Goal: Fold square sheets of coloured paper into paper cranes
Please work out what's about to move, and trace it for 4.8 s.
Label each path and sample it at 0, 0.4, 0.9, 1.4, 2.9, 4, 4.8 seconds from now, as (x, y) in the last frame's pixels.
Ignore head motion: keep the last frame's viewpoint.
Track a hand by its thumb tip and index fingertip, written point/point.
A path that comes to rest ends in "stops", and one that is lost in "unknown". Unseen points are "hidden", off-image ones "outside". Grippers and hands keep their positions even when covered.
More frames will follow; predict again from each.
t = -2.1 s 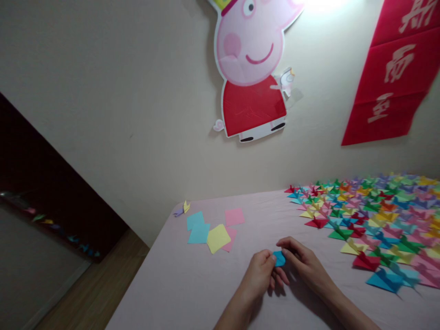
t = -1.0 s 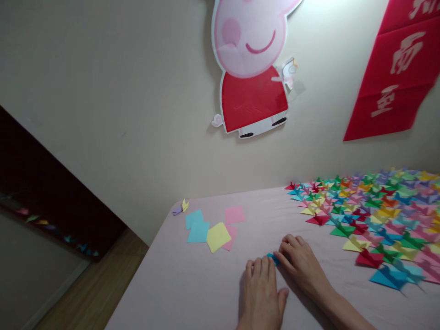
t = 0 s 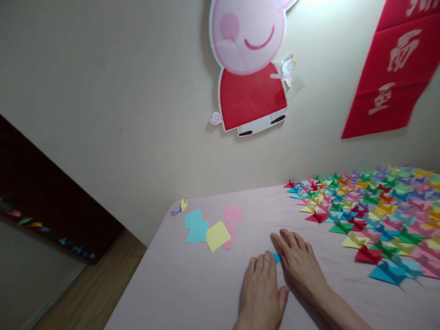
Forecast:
blue paper crane: (275, 258) (273, 257) (269, 258) (269, 259) (271, 264) (271, 244) (266, 235)
left hand: (290, 287)/(274, 256) (290, 288)/(274, 255) (282, 292)/(263, 258) (267, 281)/(261, 252) (270, 262)/(270, 264) (265, 246)/(268, 250) (264, 242)/(265, 239)
right hand: (284, 249)/(272, 235) (281, 248)/(276, 236) (281, 249)/(271, 236) (286, 252)/(272, 253) (274, 259)/(277, 264) unknown

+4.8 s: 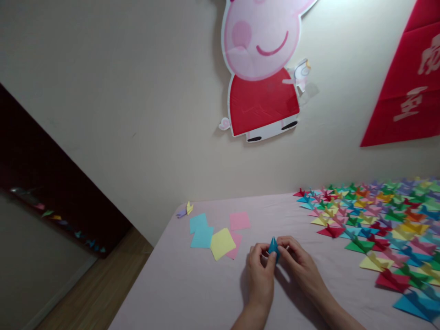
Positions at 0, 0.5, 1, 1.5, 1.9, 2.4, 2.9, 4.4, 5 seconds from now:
left hand: (272, 254)/(272, 251) (275, 256)/(276, 258) (276, 254)/(274, 260) (274, 255)/(273, 260) (275, 255)/(274, 260) (274, 254)/(271, 260) (273, 252)/(271, 257) (272, 250)/(269, 253) (275, 253)/(273, 258)
right hand: (278, 246)/(276, 249) (278, 248)/(279, 257) (277, 250)/(279, 257) (278, 249)/(279, 257) (277, 250)/(279, 258) (277, 249)/(279, 257) (276, 251)/(279, 262) (274, 254)/(280, 265) (275, 250)/(281, 260)

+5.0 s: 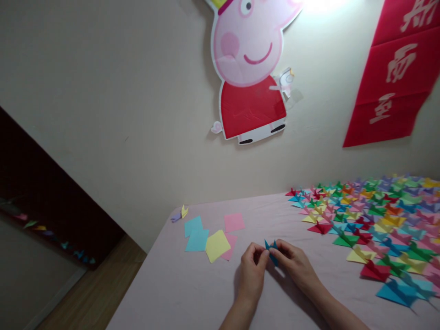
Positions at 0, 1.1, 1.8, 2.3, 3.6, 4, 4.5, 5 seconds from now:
blue paper crane: (271, 251) (271, 247) (279, 258) (268, 248) (275, 249) stops
left hand: (268, 252)/(267, 257) (271, 254)/(269, 257) (273, 257)/(272, 266) (270, 250)/(268, 259) (267, 254)/(265, 246) (267, 253)/(268, 250) (269, 253)/(268, 253) (265, 252)/(264, 254)
right hand: (268, 249)/(274, 258) (271, 247)/(278, 256) (278, 239)/(281, 247) (271, 246)/(277, 256) (272, 245)/(274, 249) (269, 248)/(271, 249) (269, 250)/(271, 252) (269, 252)/(268, 255)

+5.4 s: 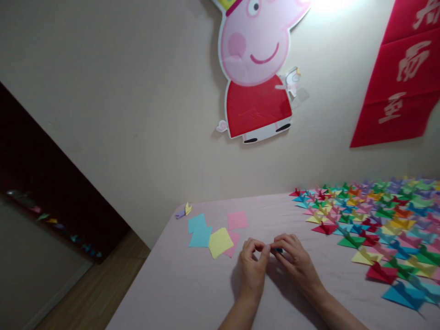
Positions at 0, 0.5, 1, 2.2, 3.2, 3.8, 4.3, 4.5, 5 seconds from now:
blue paper crane: (277, 250) (279, 251) (277, 249) (278, 248) (283, 247) (275, 248) (268, 248) (267, 249) (272, 250)
left hand: (266, 247)/(266, 253) (271, 244)/(269, 253) (270, 246)/(268, 252) (272, 247)/(270, 250) (274, 252)/(274, 252) (272, 247)/(270, 253) (265, 242)/(262, 251) (265, 242)/(261, 251) (270, 247)/(266, 255)
right hand: (274, 249)/(270, 251) (272, 248)/(270, 251) (272, 247)/(272, 252) (274, 244)/(275, 249) (274, 244)/(277, 251) (274, 243)/(276, 237) (275, 247)/(271, 243) (271, 250)/(269, 251) (271, 245)/(276, 249)

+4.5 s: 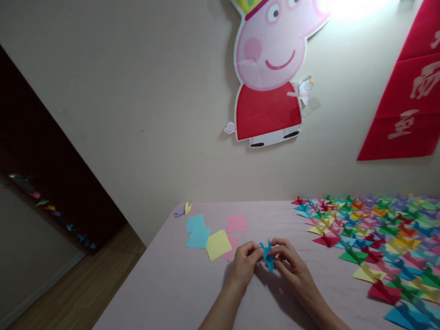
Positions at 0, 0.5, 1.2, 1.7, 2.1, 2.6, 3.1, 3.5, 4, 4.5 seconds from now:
left hand: (265, 248)/(261, 258) (270, 255)/(266, 262) (271, 252)/(267, 258) (270, 255)/(265, 256) (271, 256)/(256, 248) (276, 265)/(273, 264) (272, 262)/(267, 267) (276, 263)/(267, 270) (276, 268)/(269, 275) (275, 270)/(270, 273)
right hand: (272, 257)/(269, 258) (272, 253)/(276, 257) (272, 251)/(274, 251) (272, 252)/(276, 255) (272, 251)/(272, 242) (272, 255)/(276, 262) (273, 253)/(273, 259) (272, 255)/(272, 257) (272, 256)/(277, 265) (273, 253)/(277, 263)

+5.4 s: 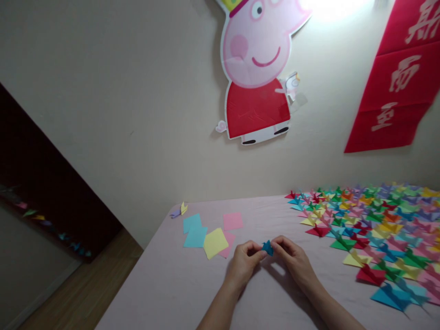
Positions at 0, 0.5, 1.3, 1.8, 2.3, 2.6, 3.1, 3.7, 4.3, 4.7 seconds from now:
blue paper crane: (267, 248) (267, 248) (267, 249) (294, 257) (320, 241) (319, 241) (325, 241) stops
left hand: (268, 252)/(265, 254) (267, 253)/(265, 255) (267, 252)/(269, 248) (263, 250)/(263, 242) (262, 250)/(263, 243) (263, 250)/(263, 243) (262, 251)/(264, 244) (210, 260)/(214, 241) (210, 252)/(216, 250) (205, 251)/(211, 248)
right hand: (272, 241)/(273, 249) (270, 244)/(269, 251) (268, 250)/(268, 254) (295, 250)/(301, 256) (325, 235)/(330, 243) (324, 236)/(329, 244) unknown

